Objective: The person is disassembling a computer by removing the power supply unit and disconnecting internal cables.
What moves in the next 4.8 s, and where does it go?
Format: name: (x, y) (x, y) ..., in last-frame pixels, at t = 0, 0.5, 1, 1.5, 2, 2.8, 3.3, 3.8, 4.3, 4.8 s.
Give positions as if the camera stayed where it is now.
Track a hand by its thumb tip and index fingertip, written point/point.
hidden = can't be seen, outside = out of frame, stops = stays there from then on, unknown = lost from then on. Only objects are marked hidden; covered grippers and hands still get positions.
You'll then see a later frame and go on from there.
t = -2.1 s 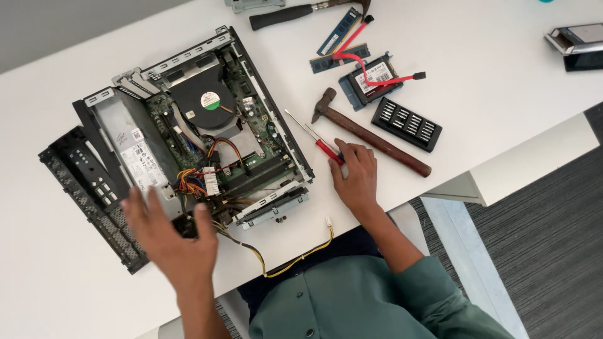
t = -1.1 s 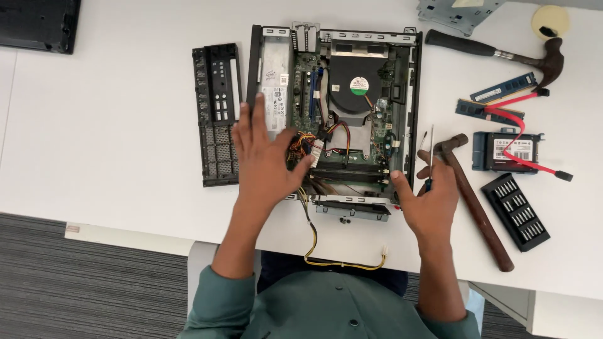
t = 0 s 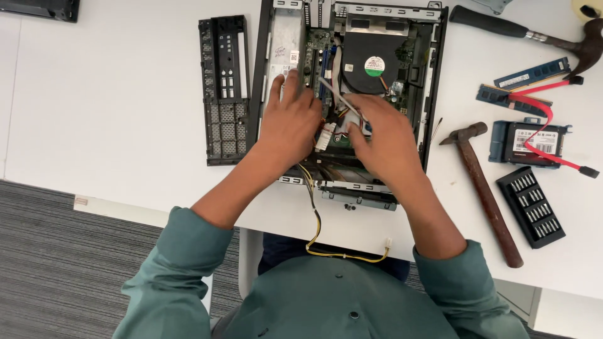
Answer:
blue-handled screwdriver: (352, 109) (340, 223) (341, 233) (448, 187) (438, 137) (429, 89) (430, 86) (432, 88) (441, 80) (444, 75)
left hand: (309, 124)/(309, 108) (307, 136)/(315, 112) (323, 129)/(316, 100) (313, 136)/(312, 105) (306, 122)/(316, 111) (313, 124)/(310, 124) (294, 116)/(297, 118) (308, 123)/(310, 121) (307, 128)/(316, 122) (321, 161)/(314, 153)
right hand: (351, 125)/(349, 97) (322, 232)/(332, 212) (329, 252)/(334, 244) (443, 194)/(451, 177) (282, 57)/(282, 41) (419, 108)/(443, 71) (417, 113)/(442, 68) stops

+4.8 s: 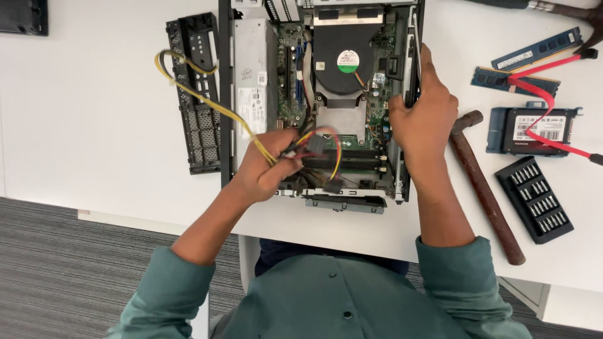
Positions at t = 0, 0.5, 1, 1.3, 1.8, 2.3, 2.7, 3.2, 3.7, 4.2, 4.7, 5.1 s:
blue-handled screwdriver: (419, 64) (419, 62) (462, 107) (438, 131) (405, 172) stops
silver power supply unit with cables: (253, 92) (253, 92) (253, 92) (253, 92) (253, 92) (253, 92) (253, 92) (253, 92) (253, 92) (241, 89) (241, 91) (246, 91)
left hand: (295, 165)/(288, 156) (316, 154)/(306, 147) (260, 141)/(244, 114) (266, 86)/(249, 40) (155, 82)/(149, 78) (228, 175)/(226, 162) (291, 230)/(280, 220) (363, 227)/(351, 220) (246, 176)/(212, 142) (235, 169)/(223, 148) (233, 167)/(219, 151) (230, 166)/(215, 151)
right hand: (400, 99)/(426, 43) (402, 97)/(427, 43) (454, 116)/(465, 98) (431, 138)/(452, 123) (429, 112)/(453, 94) (279, 181)/(271, 128) (299, 169)/(278, 128) (286, 177)/(288, 141) (280, 173)/(283, 151) (279, 150)/(290, 141) (278, 146)/(287, 135) (281, 145)/(290, 138)

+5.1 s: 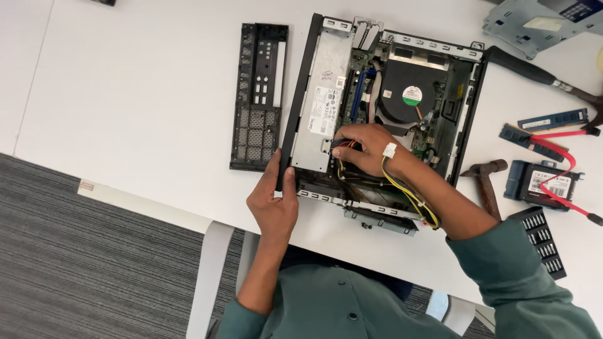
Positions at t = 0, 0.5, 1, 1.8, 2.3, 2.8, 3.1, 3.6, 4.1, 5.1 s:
silver power supply unit with cables: (325, 98) (324, 98) (353, 118) (371, 138) (375, 134) (388, 117) (431, 92) (427, 157) (442, 151) (418, 163)
left hand: (289, 165)/(276, 148) (296, 177)/(289, 140) (307, 173)/(283, 142) (356, 141)/(391, 120) (326, 134)/(368, 103) (385, 88)/(381, 63) (472, 70)/(478, 30) (460, 150)/(456, 82) (336, 187)/(332, 169) (350, 165)/(349, 154)
right hand: (334, 153)/(339, 148) (332, 148)/(337, 142) (386, 159)/(384, 152) (447, 271)/(483, 226) (459, 243)/(472, 220) (430, 253)/(449, 187) (563, 275)/(528, 223) (526, 164)/(485, 135) (536, 189)/(495, 152) (497, 194)/(468, 164)

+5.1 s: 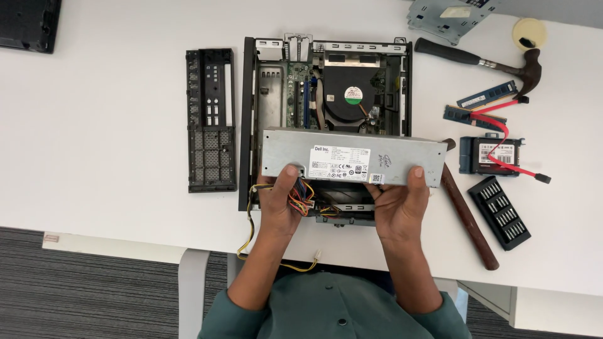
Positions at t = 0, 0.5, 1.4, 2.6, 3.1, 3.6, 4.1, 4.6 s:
silver power supply unit with cables: (353, 157) (351, 156) (358, 158) (357, 191) (347, 178) (345, 178) (354, 178) (349, 171)
left hand: (292, 168)/(295, 160) (289, 167)/(289, 168) (273, 171)/(281, 145) (249, 154)/(281, 121) (254, 158)/(276, 122) (253, 155)/(278, 121) (260, 153)/(281, 121) (255, 145)/(282, 119)
right hand: (420, 171)/(398, 151) (417, 168)/(396, 151) (425, 178)/(411, 151) (398, 231)/(441, 177) (384, 206)/(419, 146) (411, 204)/(420, 145) (414, 187)/(430, 145) (443, 178)/(431, 139)

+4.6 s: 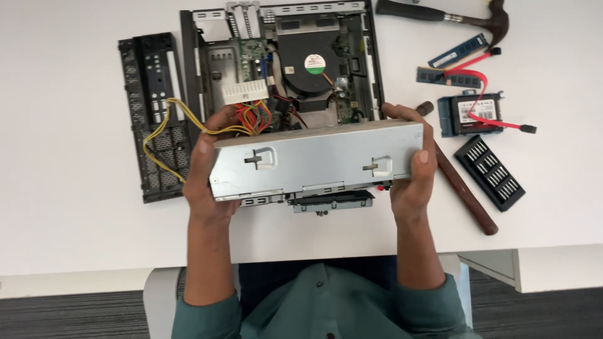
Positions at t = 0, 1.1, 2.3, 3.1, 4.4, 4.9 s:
silver power supply unit with cables: (318, 160) (315, 142) (302, 104) (296, 99) (289, 105) (294, 111)
left hand: (205, 144)/(234, 112) (195, 117)/(227, 93) (232, 113)/(207, 75) (216, 104)/(222, 85) (204, 128)/(201, 84) (214, 138)/(214, 103)
right hand: (421, 152)/(401, 112) (390, 135)/(395, 87) (384, 55)/(377, 21) (366, 84)/(376, 29) (372, 101)/(364, 68) (376, 110)/(370, 72)

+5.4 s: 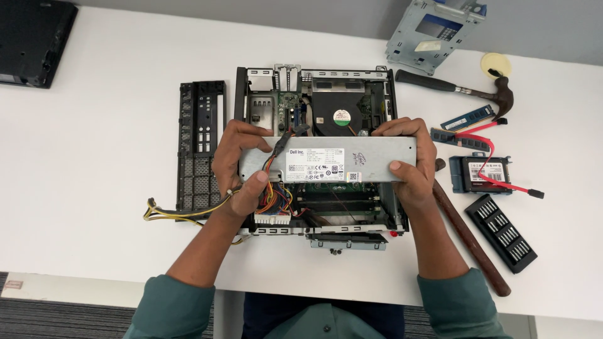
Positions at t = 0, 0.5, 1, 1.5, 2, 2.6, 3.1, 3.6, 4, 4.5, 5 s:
silver power supply unit with cables: (328, 159) (325, 150) (357, 141) (358, 144) (346, 148) (325, 155) (313, 151) (326, 141) (330, 143) (326, 147) (321, 147)
left hand: (266, 173)/(265, 150) (254, 123)/(257, 114) (296, 49)/(302, 83) (296, 165)/(295, 147) (296, 171)/(285, 170) (283, 173)/(279, 159) (305, 191)/(300, 173) (307, 172)/(304, 167) (303, 169)/(294, 172) (300, 171)/(298, 136) (294, 180)/(291, 176)
right hand: (395, 165)/(390, 136) (377, 177)/(395, 124) (423, 140)/(417, 122) (431, 167)/(395, 160) (415, 175)/(380, 174) (397, 175)/(368, 170) (379, 168)/(353, 167) (379, 170)/(337, 182) (385, 174)/(340, 185) (383, 177)/(337, 184) (382, 171)/(345, 177)

